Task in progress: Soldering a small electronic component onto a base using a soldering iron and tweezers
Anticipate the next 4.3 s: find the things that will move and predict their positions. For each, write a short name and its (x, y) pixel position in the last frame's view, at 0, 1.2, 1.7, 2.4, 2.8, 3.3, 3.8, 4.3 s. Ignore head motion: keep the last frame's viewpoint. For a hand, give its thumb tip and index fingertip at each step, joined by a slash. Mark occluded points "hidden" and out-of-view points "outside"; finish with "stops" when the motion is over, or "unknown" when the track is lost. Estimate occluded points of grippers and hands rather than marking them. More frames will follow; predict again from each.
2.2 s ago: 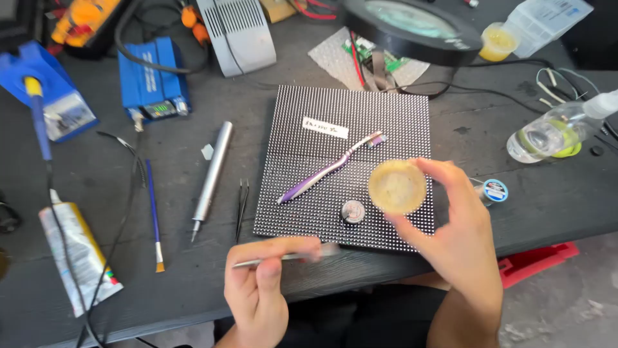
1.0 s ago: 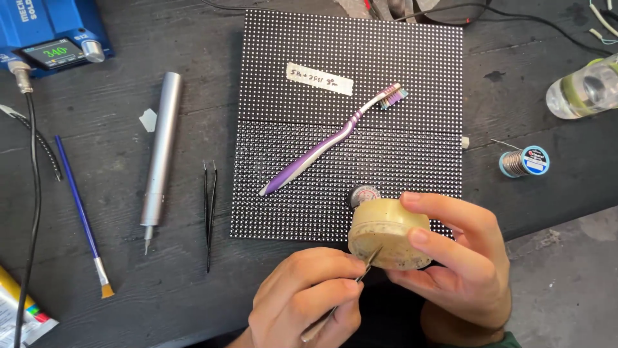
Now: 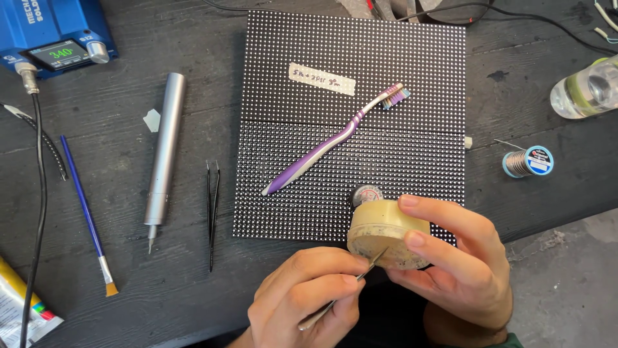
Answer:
round yellowish flux tub: (389, 235) (436, 172) stops
silver perforated tweezers: (343, 291) (337, 279) (334, 278) (329, 287) (326, 286) outside outside outside
left hand: (359, 282)/(355, 281) (335, 307)/(336, 289) (336, 304)/(338, 298) (327, 310)/(327, 295) (326, 313)/(330, 312) outside outside unknown
right hand: (389, 264)/(417, 243) (460, 313)/(443, 306) (367, 303)/(405, 317) (379, 297)/(401, 316) (358, 336)/(387, 311) outside/(339, 340) outside/(456, 318) outside/(433, 334)

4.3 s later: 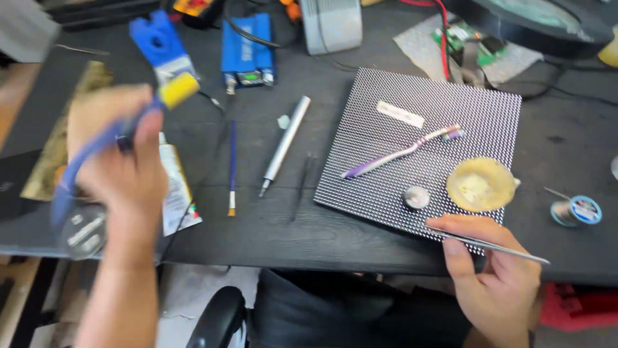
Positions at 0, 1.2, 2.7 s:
silver perforated tweezers: (488, 246) (437, 207) (434, 208)
yellow and blue soldering iron: (164, 99) (367, 229) (369, 231)
left hand: (151, 118)/(148, 108) (370, 251)/(373, 238) (385, 249)/(373, 238)
right hand: (451, 239)/(446, 229) (414, 203)/(412, 200) (411, 204)/(410, 200)

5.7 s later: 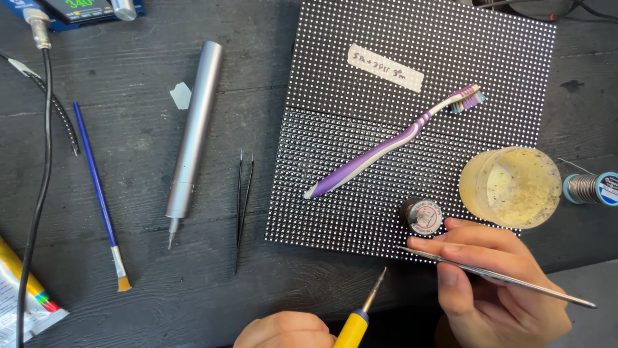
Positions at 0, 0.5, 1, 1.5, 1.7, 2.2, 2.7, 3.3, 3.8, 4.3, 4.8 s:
silver perforated tweezers: (496, 276) (492, 269) (507, 277) (553, 303) (556, 311) (542, 295) (529, 292) (515, 293) (504, 287) (496, 284) (494, 287)
yellow and blue soldering iron: (351, 333) (350, 321) (349, 309) (358, 304) (359, 297) (356, 293) (356, 295) (357, 320) (360, 330) (362, 338) (370, 334)
right hand: (445, 259)/(447, 252) (440, 254)/(446, 249) (454, 265)/(458, 253) (512, 296)/(508, 277) (521, 297)/(524, 278) (490, 276)/(494, 265) (474, 275)/(478, 263) (463, 270)/(466, 270) (453, 265)/(456, 262) (446, 262)/(450, 256) (442, 267)/(449, 259)

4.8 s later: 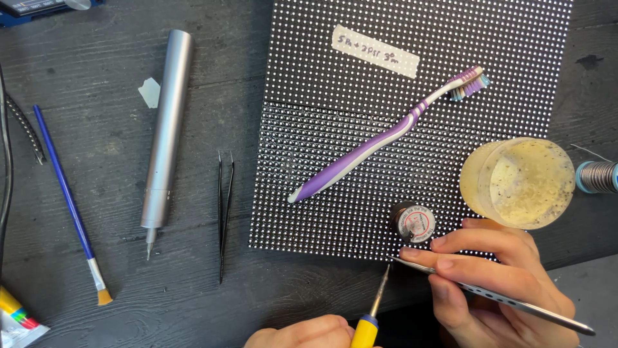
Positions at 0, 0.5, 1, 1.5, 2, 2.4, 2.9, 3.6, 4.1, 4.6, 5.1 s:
left hand: (344, 339)/outside (358, 330)/(377, 341) (368, 330)/(381, 332) (348, 327)/(385, 329) (338, 332)/(355, 331) (339, 330)/(355, 336) (336, 327)/(344, 344) (335, 324)/(350, 344) (340, 323)/(357, 326) (339, 325)/(353, 319) (340, 326)/(347, 330)

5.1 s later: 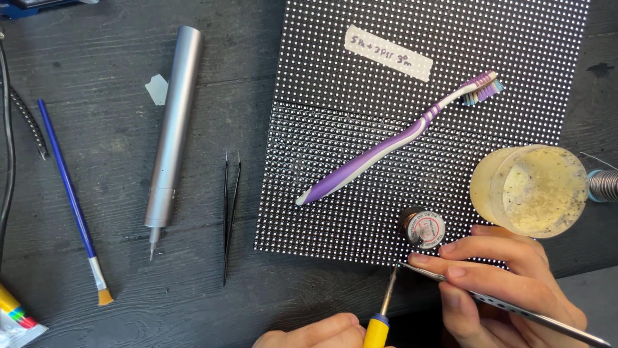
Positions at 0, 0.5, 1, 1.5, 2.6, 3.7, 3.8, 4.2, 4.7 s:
silver perforated tweezers: (505, 306) (506, 307) (507, 307) (506, 307) (508, 312) (509, 311) (511, 311) (510, 312) outside
yellow and blue soldering iron: (376, 335) (370, 337) (372, 337) (374, 335) (376, 336) (370, 337) (371, 337) (368, 340) outside
left hand: (346, 328)/(352, 333) (346, 334)/(359, 335) (344, 334)/(361, 341) (341, 325)/(359, 325) (344, 326)/(356, 321) (340, 334)/(362, 327) (340, 334)/(363, 328) (339, 343)/(359, 341) outside
right hand: (452, 277)/(453, 270) (452, 277)/(453, 270) (452, 275)/(454, 270) (452, 277)/(453, 271) (457, 280)/(455, 274) (456, 278)/(456, 273) (456, 278)/(456, 273) (458, 281)/(460, 278) (496, 328)/(497, 310)

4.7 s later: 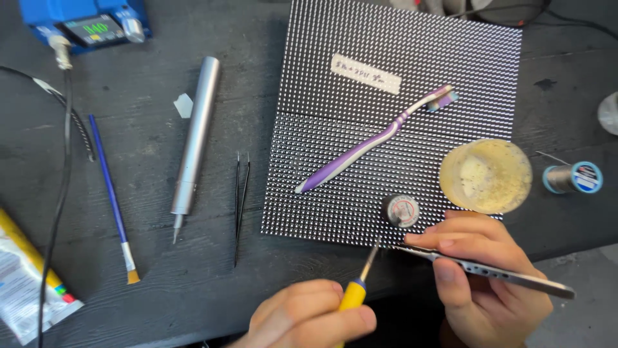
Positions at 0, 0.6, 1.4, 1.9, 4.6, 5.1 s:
silver perforated tweezers: (483, 270) outside hidden outside (466, 251) (466, 249)
yellow and blue soldering iron: (349, 304) outside outside outside (351, 290) hidden
left hand: (347, 334)/(366, 311) outside outside outside (343, 296)/(350, 291) unknown
right hand: (442, 259)/(444, 248) outside unknown

